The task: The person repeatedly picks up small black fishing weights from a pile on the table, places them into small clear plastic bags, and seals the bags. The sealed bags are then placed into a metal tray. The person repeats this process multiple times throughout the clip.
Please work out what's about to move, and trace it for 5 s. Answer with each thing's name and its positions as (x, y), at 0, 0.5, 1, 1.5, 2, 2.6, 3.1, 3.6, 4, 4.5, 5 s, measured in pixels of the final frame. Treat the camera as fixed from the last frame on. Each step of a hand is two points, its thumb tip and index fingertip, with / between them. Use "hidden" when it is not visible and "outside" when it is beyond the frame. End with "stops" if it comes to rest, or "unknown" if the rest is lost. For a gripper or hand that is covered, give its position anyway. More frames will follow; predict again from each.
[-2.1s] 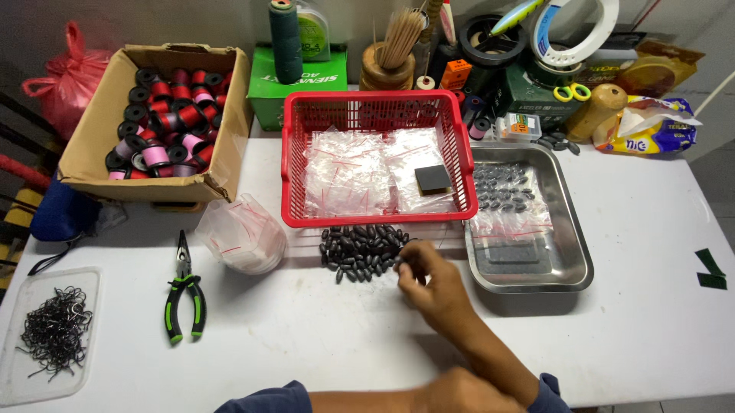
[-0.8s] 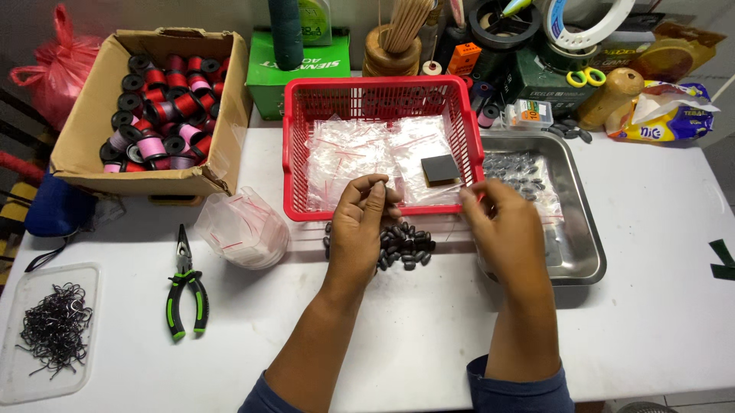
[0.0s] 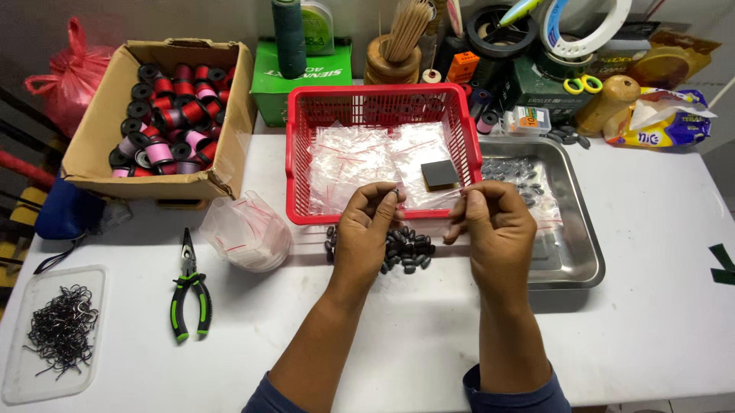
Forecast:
small black oval fishing weight: (397, 194) (411, 204) (414, 206) (420, 208) (420, 208) (417, 205) (414, 206) (398, 210) (406, 211) stops
thin metal needle tool: (442, 193) (441, 192) (439, 193) (433, 202) (438, 196) (424, 200) (430, 200) (419, 201) (422, 200) (426, 200) (431, 199)
left hand: (393, 193)/(395, 185) (405, 201)/(409, 191) (411, 203)/(412, 193) (419, 209)/(419, 197) (418, 210)/(419, 199) (412, 205)/(418, 200) (410, 202)/(421, 207) (389, 195)/(410, 215) (392, 197)/(410, 218) (415, 206)/(413, 199) (417, 212)/(411, 204)
right hand: (473, 192)/(466, 191) (470, 187)/(462, 185) (467, 188)/(460, 186) (437, 195)/(431, 195) (446, 190)/(439, 192) (431, 198)/(426, 198) (437, 197)/(430, 196) (439, 194)/(421, 192) (423, 200)/(407, 197) (427, 198)/(410, 195) (444, 191)/(427, 187)

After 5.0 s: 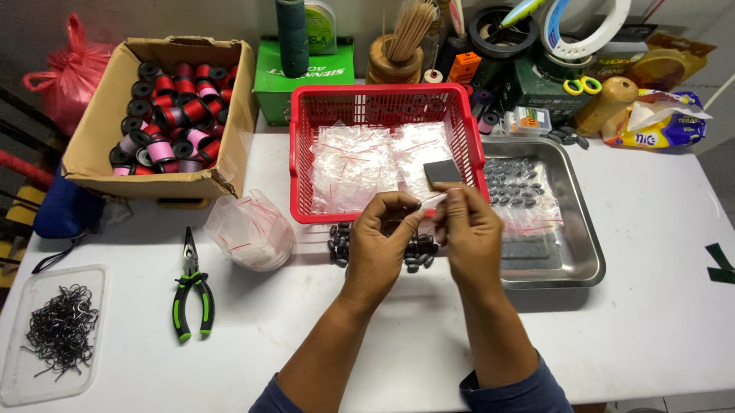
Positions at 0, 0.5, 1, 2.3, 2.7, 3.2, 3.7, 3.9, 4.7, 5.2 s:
left hand: (423, 211)/(416, 203) (423, 209)/(418, 202) (416, 203)/(417, 200) (408, 197)/(423, 223) (421, 205)/(423, 208) (426, 209)/(418, 200) (424, 211)/(416, 203) (424, 209)/(417, 201) (423, 208)/(421, 203) (415, 202)/(426, 212)
right hand: (450, 190)/(432, 186) (448, 191)/(431, 188) (433, 200)/(419, 196) (449, 194)/(432, 191) (444, 194)/(429, 190) (433, 196)/(420, 195) (442, 193)/(429, 190) (430, 201)/(425, 186) (446, 195)/(426, 190) (439, 199)/(420, 192)

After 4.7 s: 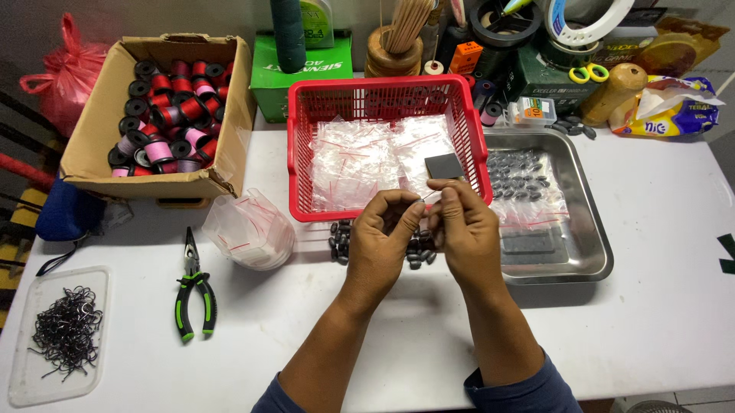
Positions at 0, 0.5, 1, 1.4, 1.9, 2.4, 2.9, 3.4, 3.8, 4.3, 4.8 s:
thin metal needle tool: (435, 194) (428, 199) (430, 198) (432, 196) (434, 194) (431, 196) (422, 199) (432, 195) (433, 196) (470, 181) (458, 187)
left hand: (422, 204)/(419, 199) (413, 198)/(424, 208) (404, 195)/(423, 218) (413, 199)/(419, 208) (425, 207)/(415, 201) (424, 207)/(413, 202) (426, 208)/(415, 202) (431, 209)/(422, 200) (424, 203)/(422, 201) (411, 199)/(414, 198) (410, 198)/(417, 190)
right hand: (445, 190)/(425, 185) (438, 195)/(418, 188) (430, 197)/(411, 193) (426, 196)/(408, 194) (445, 189)/(425, 184) (442, 191)/(421, 188) (435, 194)/(417, 191) (443, 190)/(424, 187) (444, 190)/(425, 188) (501, 173)/(477, 164) (491, 179)/(470, 169)

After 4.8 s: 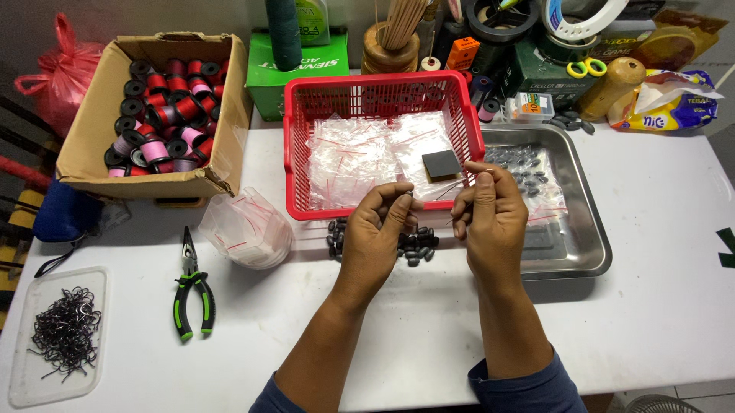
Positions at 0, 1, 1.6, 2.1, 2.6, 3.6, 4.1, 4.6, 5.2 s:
small black oval fishing weight: (410, 197) (409, 204) (417, 204) stops
thin metal needle tool: (455, 184) (447, 189) (443, 193) (445, 191) (450, 191) (447, 191) (450, 192) (450, 192) (442, 193)
left hand: (407, 196)/(414, 187) (409, 201)/(408, 199) (415, 203)/(424, 195) (419, 204)/(427, 197) (424, 206)/(432, 196) (424, 209)/(427, 196) stops
right hand: (488, 175)/(467, 165) (483, 176)/(459, 186) (466, 181)/(443, 191) (473, 179)/(450, 188) (478, 179)/(453, 188) (468, 180)/(447, 189) (483, 178)/(458, 187) (483, 181)/(459, 189) (467, 179)/(447, 189)

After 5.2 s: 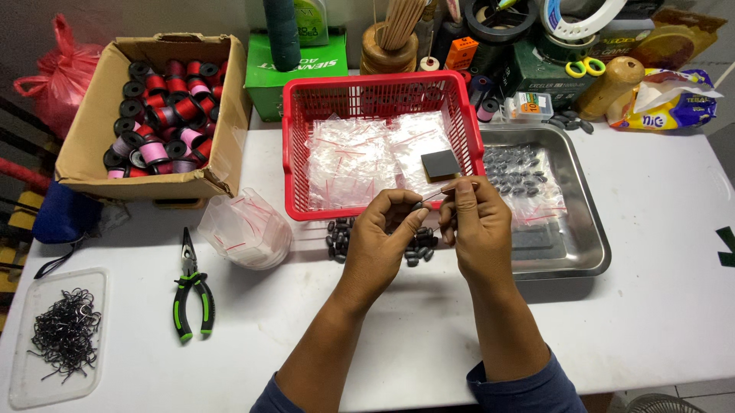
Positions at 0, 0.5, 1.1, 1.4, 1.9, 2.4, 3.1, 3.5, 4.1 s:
thin metal needle tool: (440, 193) (431, 203) (431, 202) (430, 201) (428, 201) (426, 201) (429, 201) (428, 201) (435, 199)
right hand: (465, 180)/(445, 189) (439, 190)/(420, 203) (441, 190)/(416, 200) (441, 189)/(417, 199) (435, 192)/(411, 201) (436, 191)/(414, 199) (443, 187)/(419, 196) (441, 188)/(417, 196) (448, 187)/(425, 194)

